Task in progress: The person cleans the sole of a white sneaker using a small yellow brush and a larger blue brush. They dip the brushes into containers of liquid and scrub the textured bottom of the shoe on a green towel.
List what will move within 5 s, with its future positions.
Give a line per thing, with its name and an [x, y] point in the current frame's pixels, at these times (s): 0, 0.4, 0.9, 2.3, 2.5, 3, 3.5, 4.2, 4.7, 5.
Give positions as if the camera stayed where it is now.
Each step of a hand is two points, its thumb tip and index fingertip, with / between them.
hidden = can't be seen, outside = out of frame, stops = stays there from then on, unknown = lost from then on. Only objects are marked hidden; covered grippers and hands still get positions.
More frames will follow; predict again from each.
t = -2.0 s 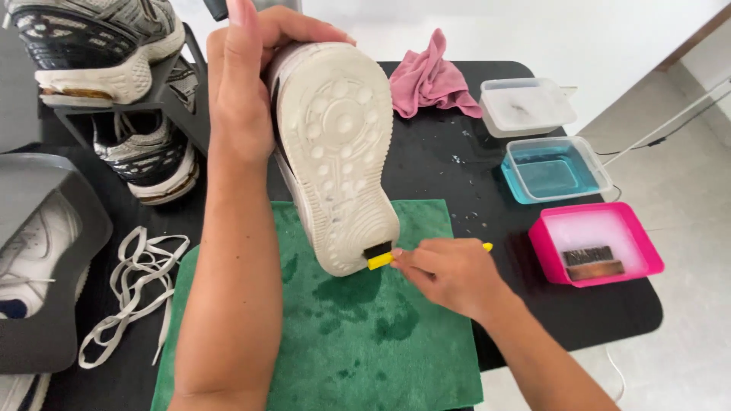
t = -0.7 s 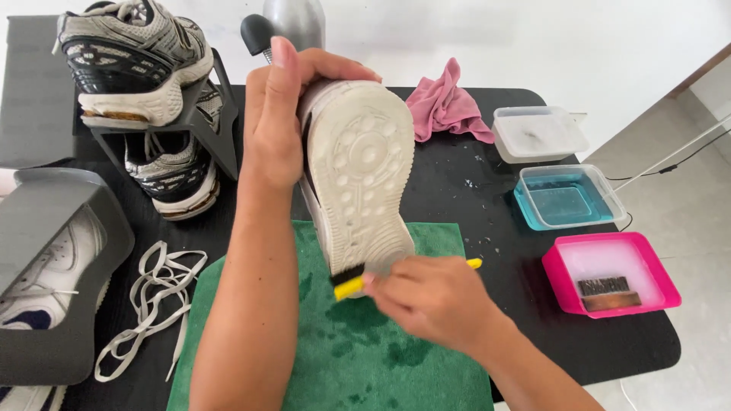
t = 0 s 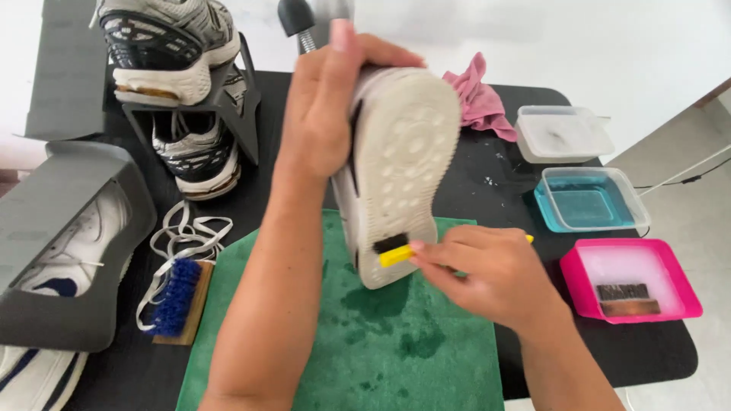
white sneaker: [397, 171] [397, 180] [400, 173] [369, 196] [343, 207] [365, 209] [389, 193] [421, 191] [427, 187] [435, 185]
small yellow brush: [413, 252] [423, 242] [598, 119] [560, 145] stops
blue-bristled wooden brush: [183, 300] [183, 300] [183, 300] [138, 346] [115, 343] [19, 332] [452, 347] [505, 292] [502, 297] [487, 296]
left hand: [343, 32]/[419, 70] [354, 42]/[436, 82] [346, 30]/[424, 70] [346, 57]/[408, 77] [327, 69]/[347, 115] [347, 67]/[396, 98] [367, 54]/[414, 79] [394, 63]/[433, 86] [400, 75]/[426, 92] [410, 80]/[432, 98]
right hand: [416, 258]/[418, 255] [432, 249]/[433, 242] [601, 146]/[603, 119] [147, 341]/[161, 314] [176, 316]/[185, 323] [58, 348]/[66, 318] [505, 299]/[408, 290] [536, 275]/[492, 267] [472, 306]/[471, 273] [486, 329]/[473, 271]

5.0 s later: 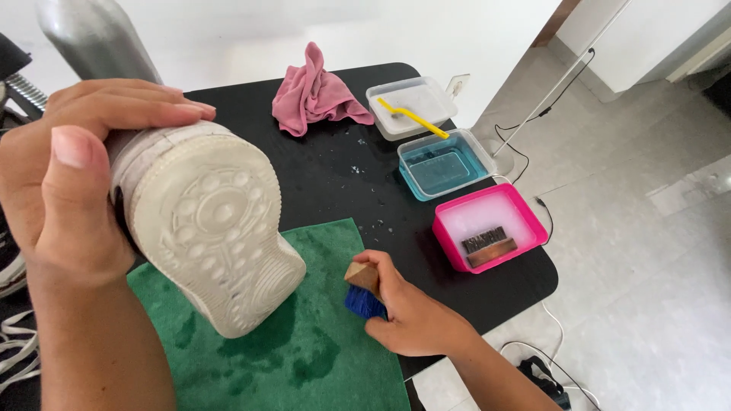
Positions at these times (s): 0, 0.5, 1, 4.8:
white sneaker: [211, 226] [210, 221] [217, 207] [210, 217]
blue-bristled wooden brush: [365, 290] [432, 155] [424, 92] [454, 137]
left hand: [78, 134]/[189, 127] [77, 125]/[192, 123] [91, 130]/[204, 131] [108, 169]/[172, 111]
right hand: [374, 321]/[355, 267] [441, 162]/[433, 141] [426, 103]/[431, 79] [467, 153]/[460, 125]

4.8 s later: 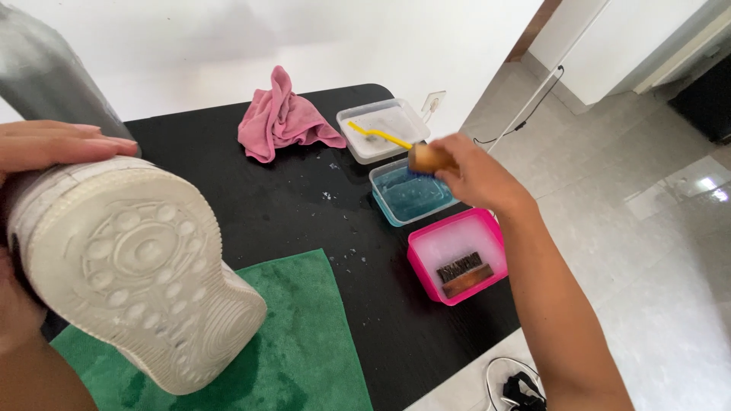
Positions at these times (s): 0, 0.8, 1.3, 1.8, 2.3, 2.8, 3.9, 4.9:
white sneaker: [143, 274] [141, 274] [141, 263] [55, 297] [47, 292] [60, 286] [48, 285] [31, 299]
blue-bristled wooden brush: [428, 159] [435, 156] [418, 179] [194, 282] [208, 286] [192, 262] [110, 190] [123, 219]
left hand: outside/[100, 154] outside/[102, 156] [81, 209]/[119, 135] outside/[64, 140] outside/[48, 132] outside/[60, 141] outside/[55, 138] outside/[61, 146]
right hand: [441, 175]/[433, 147] [444, 172]/[438, 147] [424, 179]/[435, 145] [200, 289]/[205, 224] [210, 293]/[226, 230] [193, 267]/[206, 204] [113, 176]/[109, 91] [132, 202]/[135, 122]

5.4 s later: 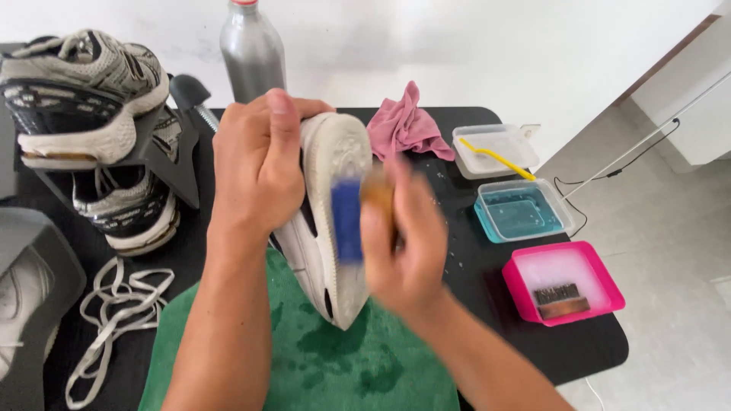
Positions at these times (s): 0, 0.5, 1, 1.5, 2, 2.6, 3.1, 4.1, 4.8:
white sneaker: [326, 219] [329, 217] [326, 206] [328, 220] [355, 229] [434, 291] [434, 311] [270, 331] [283, 328]
blue-bristled wooden brush: [362, 217] [366, 208] [345, 235] [349, 188] [418, 233] [433, 227] [414, 190] [404, 240] [421, 253]
left hand: [282, 94]/[337, 123] [291, 89]/[342, 119] [284, 80]/[337, 114] [292, 86]/[346, 118] [298, 108]/[370, 127] [418, 203]/[473, 216] [381, 236]/[434, 230] [156, 405]/[197, 232] [136, 374]/[178, 296]
right hand: [372, 210]/[390, 163] [376, 201]/[398, 147] [353, 233]/[366, 180] [362, 187]/[383, 116] [445, 218]/[456, 174] [438, 209]/[410, 208] [437, 171]/[400, 164] [429, 224]/[413, 215] [440, 237]/[409, 230]

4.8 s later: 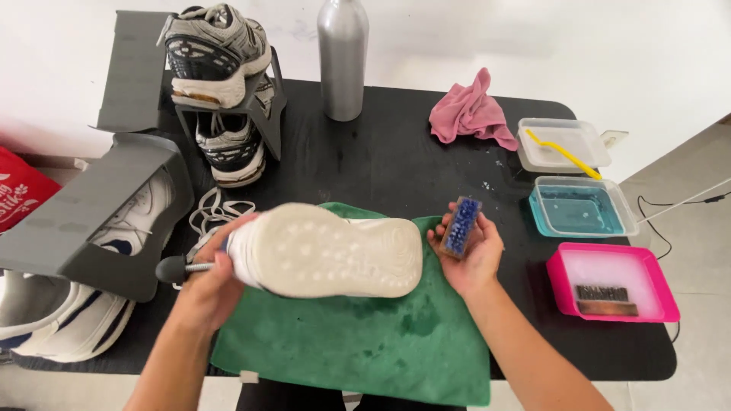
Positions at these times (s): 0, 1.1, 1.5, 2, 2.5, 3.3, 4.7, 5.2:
white sneaker: [329, 253] [348, 253] [343, 248] [343, 250] [339, 261] [336, 268] stops
blue-bristled wooden brush: [460, 227] [460, 198] [457, 201] [459, 192] [398, 224] [390, 215] [386, 229] [374, 232]
left hand: [225, 251]/[256, 212] [252, 290]/[275, 270] [254, 288]/[306, 301] [311, 307]/[289, 231] [307, 317]/[290, 251] [304, 325]/[287, 260] stops
right hand: [481, 214]/[452, 205] [479, 187]/[455, 182] [473, 187]/[451, 183] [475, 190]/[479, 157] [385, 226]/[395, 207] [385, 214]/[388, 206] [378, 222]/[379, 221] [370, 230]/[368, 220]

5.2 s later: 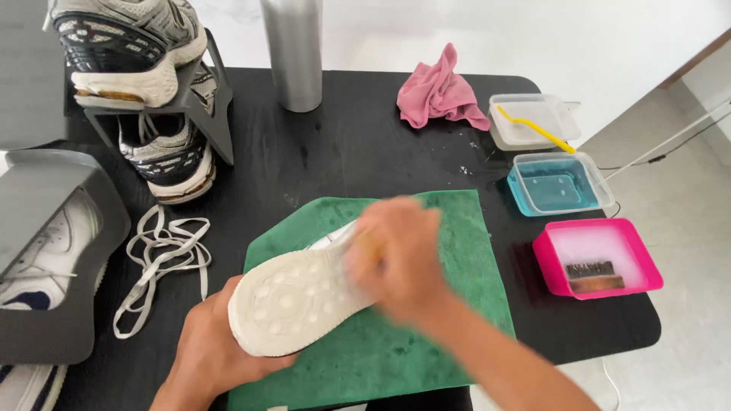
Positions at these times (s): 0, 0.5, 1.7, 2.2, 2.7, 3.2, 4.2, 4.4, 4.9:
white sneaker: [318, 285] [318, 282] [325, 279] [313, 282] [302, 286] [332, 281] [376, 266] [320, 300] [328, 284]
blue-bristled wooden brush: [365, 251] [382, 255] [334, 325] [321, 286] [311, 292] [411, 223] [252, 333] [319, 270] [359, 278]
left hand: [291, 354]/[258, 283] [286, 350]/[255, 276] [292, 361]/[260, 286] [286, 358]/[253, 283] [287, 354]/[256, 284] [292, 356]/[268, 277] [303, 356]/[278, 292] [309, 363]/[280, 290] [297, 356]/[273, 281]
right hand: [360, 250]/[356, 237] [372, 258]/[376, 240] [317, 345]/[331, 300] [304, 301]/[318, 266] [298, 297]/[309, 275] [403, 220]/[409, 214] [222, 344]/[238, 315] [299, 275]/[315, 264] [343, 283]/[351, 264]

